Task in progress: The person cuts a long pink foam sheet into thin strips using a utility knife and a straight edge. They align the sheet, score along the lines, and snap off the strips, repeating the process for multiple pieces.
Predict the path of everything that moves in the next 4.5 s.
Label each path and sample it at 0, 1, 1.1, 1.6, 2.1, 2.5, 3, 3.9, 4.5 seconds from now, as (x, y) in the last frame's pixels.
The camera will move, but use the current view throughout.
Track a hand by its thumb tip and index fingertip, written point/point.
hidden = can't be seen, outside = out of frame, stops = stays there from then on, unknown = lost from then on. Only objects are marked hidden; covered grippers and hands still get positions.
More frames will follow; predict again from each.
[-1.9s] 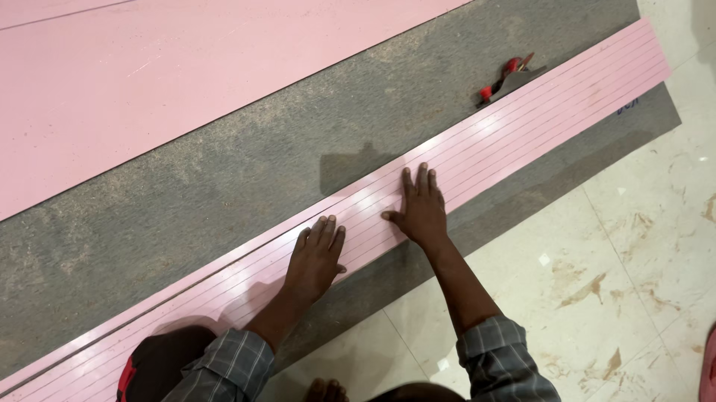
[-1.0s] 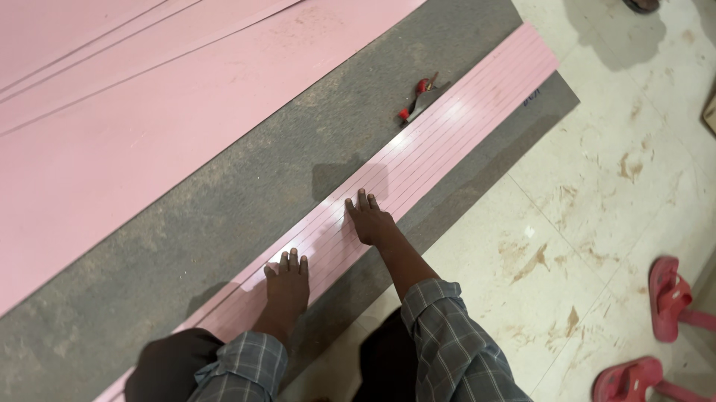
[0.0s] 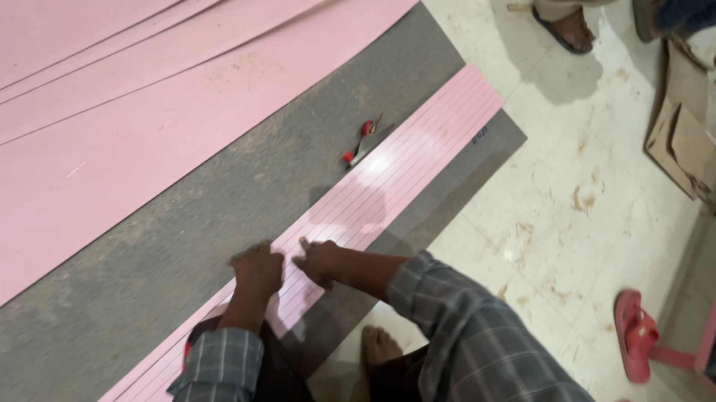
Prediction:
metal hand plane with red handles: (366, 143) (366, 137) (365, 136) (280, 124) (255, 142) stops
long scored pink sheet: (313, 240) (313, 240) (313, 240) (313, 240) (316, 246) (315, 244) (312, 252) (298, 262) (301, 259)
thin pink strip: (224, 293) (224, 293) (224, 293) (224, 293) (300, 216) (297, 218) (282, 234) (255, 258) (259, 252)
left hand: (274, 271)/(276, 264) (363, 160)/(344, 137) (360, 158)/(347, 136) (264, 146)/(258, 133) (299, 233)/(287, 229) (295, 232)/(284, 230) (278, 248)/(273, 244) (255, 270)/(250, 264) (269, 257)/(259, 252)
right hand: (330, 283)/(294, 254) (341, 224)/(335, 209) (343, 222)/(335, 208) (342, 219)/(328, 198) (330, 207)/(322, 191) (327, 204)/(326, 194) (294, 233)/(293, 225) (267, 256)/(267, 246) (273, 249)/(271, 240)

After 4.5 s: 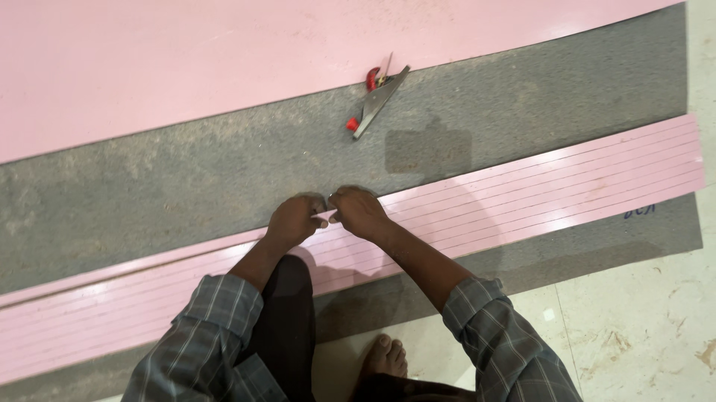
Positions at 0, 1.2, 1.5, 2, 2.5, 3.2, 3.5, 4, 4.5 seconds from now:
long scored pink sheet: (358, 243) (387, 231) (386, 238) (415, 226) (421, 224) (431, 222) (439, 216) (465, 213) (471, 214)
thin pink strip: (322, 216) (392, 198) (392, 199) (429, 186) (394, 199) (397, 194) (416, 191) stops
left hand: (328, 225)/(322, 215) (390, 207)/(382, 199) (394, 209)/(384, 200) (432, 195)/(424, 187) (465, 186)/(457, 177) (471, 185)/(467, 170) (480, 219)/(501, 187) (478, 209)/(495, 189) (479, 207)/(488, 190)
right hand: (336, 219)/(339, 208) (399, 201)/(405, 193) (405, 201)/(408, 191) (444, 187)/(448, 177) (485, 177)/(485, 167) (502, 189)/(538, 158) (513, 215)/(550, 164) (518, 234)/(540, 178) (525, 230)/(538, 176)

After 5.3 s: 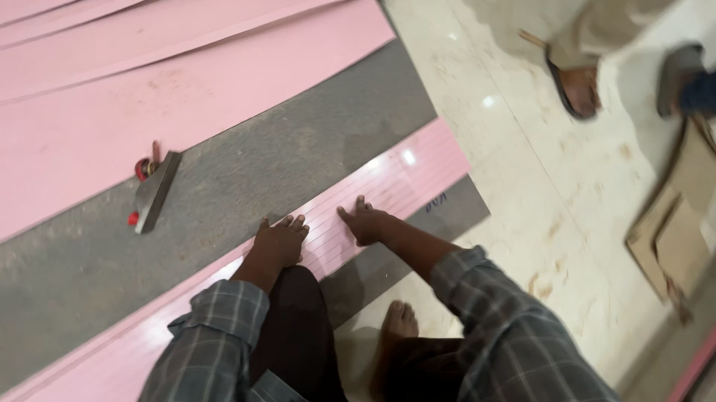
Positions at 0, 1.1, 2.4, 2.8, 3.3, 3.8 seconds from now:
long scored pink sheet: (268, 274) (295, 260) (320, 233) (328, 223) (344, 214) (346, 212)
thin pink strip: (235, 254) (259, 243) (302, 213) (310, 205) (322, 196) (325, 194)
left hand: (296, 255)/(306, 229) (334, 198)/(323, 199) (405, 153)/(396, 148) (407, 150)/(398, 148) (424, 137)/(418, 136) (425, 137)/(419, 135)
right hand: (363, 242)/(339, 207) (349, 187)/(352, 181) (409, 146)/(408, 137) (413, 142)/(413, 133) (434, 131)/(431, 124) (434, 131)/(433, 126)

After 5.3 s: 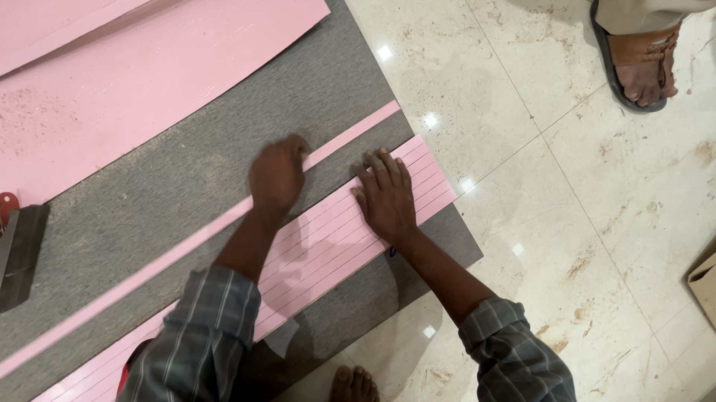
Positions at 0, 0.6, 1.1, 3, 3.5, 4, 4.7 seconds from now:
thin pink strip: (218, 224) (197, 231) (78, 346) outside outside outside outside
left hand: (304, 155)/(302, 150) (228, 225)/(222, 206) (172, 281)/(172, 271) outside outside outside (191, 210)/(142, 191)
right hand: (353, 189)/(358, 164) (355, 186)/(357, 165) (288, 139)/(301, 147) unknown

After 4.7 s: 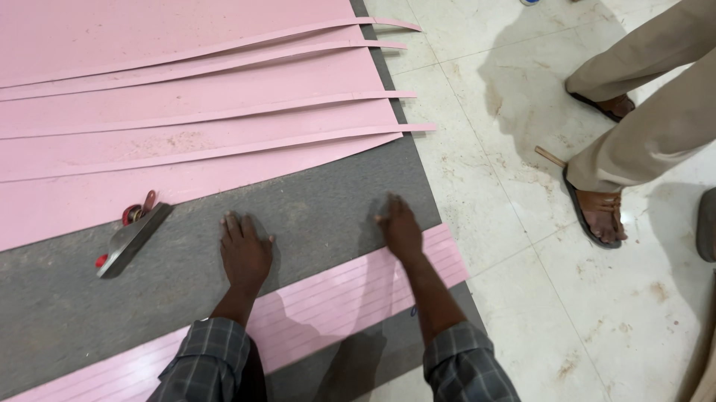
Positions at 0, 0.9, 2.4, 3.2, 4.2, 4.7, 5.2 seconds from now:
long scored pink sheet: (268, 324) (268, 324) (268, 324) (268, 324) (241, 342) (239, 341) (243, 346)
thin pink strip: (218, 152) (200, 99) (248, 96) stops
thin pink strip: (213, 114) (191, 93) (243, 81) stops
left hand: (271, 238)/(244, 215) (269, 207)/(243, 190) (257, 211)/(239, 213) (404, 307)/(393, 256) (334, 338)/(337, 285) (322, 354)/(320, 283) (319, 356)/(313, 287)
right hand: (377, 217)/(390, 190) (273, 95)/(300, 70) (322, 265)/(318, 225) (447, 277)/(445, 273) (376, 314)/(341, 261) (361, 319)/(330, 266) (360, 339)/(342, 278)

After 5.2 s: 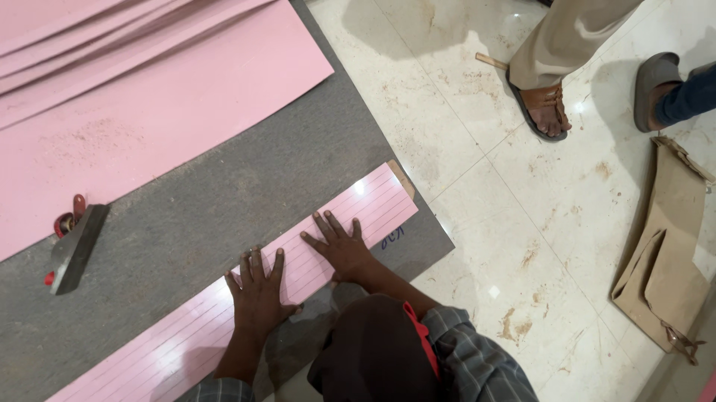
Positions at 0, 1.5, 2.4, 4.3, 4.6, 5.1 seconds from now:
metal hand plane with red handles: (76, 245) (76, 245) (76, 245) hidden outside outside
long scored pink sheet: (224, 318) (232, 302) outside stops
left hand: (299, 308)/(276, 249) (308, 299)/(289, 237) outside/(48, 230) unknown
right hand: (335, 283)/(304, 233) (346, 273)/(312, 224) (223, 154)/(236, 79) (410, 387)/(463, 301) outside/(567, 372) outside

